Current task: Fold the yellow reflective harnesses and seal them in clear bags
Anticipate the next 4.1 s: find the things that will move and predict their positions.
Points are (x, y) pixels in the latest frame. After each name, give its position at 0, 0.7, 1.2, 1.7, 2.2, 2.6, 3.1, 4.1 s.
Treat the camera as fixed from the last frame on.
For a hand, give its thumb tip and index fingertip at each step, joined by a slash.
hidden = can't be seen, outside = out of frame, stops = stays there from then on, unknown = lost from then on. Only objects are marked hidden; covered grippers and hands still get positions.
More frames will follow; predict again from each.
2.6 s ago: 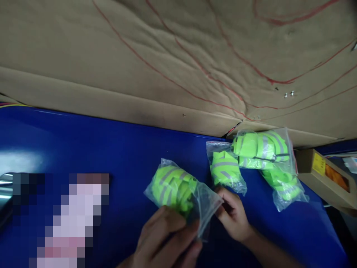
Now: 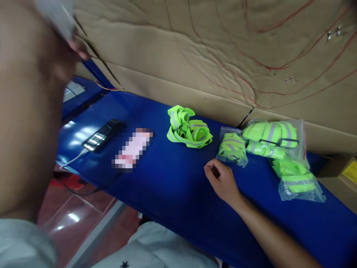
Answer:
yellow reflective harness: (233, 147) (233, 147) (243, 134) (219, 151) (218, 145) (218, 153) (222, 150) (230, 84)
clear zip bag: (233, 146) (233, 146) (238, 133) (212, 152) (211, 152) (210, 157) (215, 149) (261, 61)
right hand: (206, 167)/(207, 173) (212, 162)/(209, 152) (257, 113)/(250, 113) (241, 124)/(244, 121) (207, 159)/(216, 164) (209, 159)/(213, 167) (233, 138)/(238, 149) (266, 43)/(283, 36)

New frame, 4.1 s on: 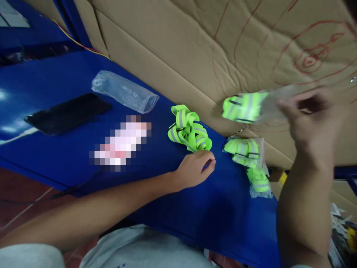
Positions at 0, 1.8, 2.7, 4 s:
yellow reflective harness: (243, 107) (220, 134) stops
clear zip bag: (276, 104) (153, 88) (167, 91) (167, 91)
bagged yellow reflective harness: (259, 182) (259, 182) (245, 145) (219, 161)
left hand: (215, 160)/(212, 164) (208, 157)/(209, 145) (240, 158)/(229, 152) (226, 170)/(214, 169)
right hand: (283, 95)/(293, 96) (172, 106)/(178, 105) (239, 154)/(255, 130) (220, 161)/(217, 162)

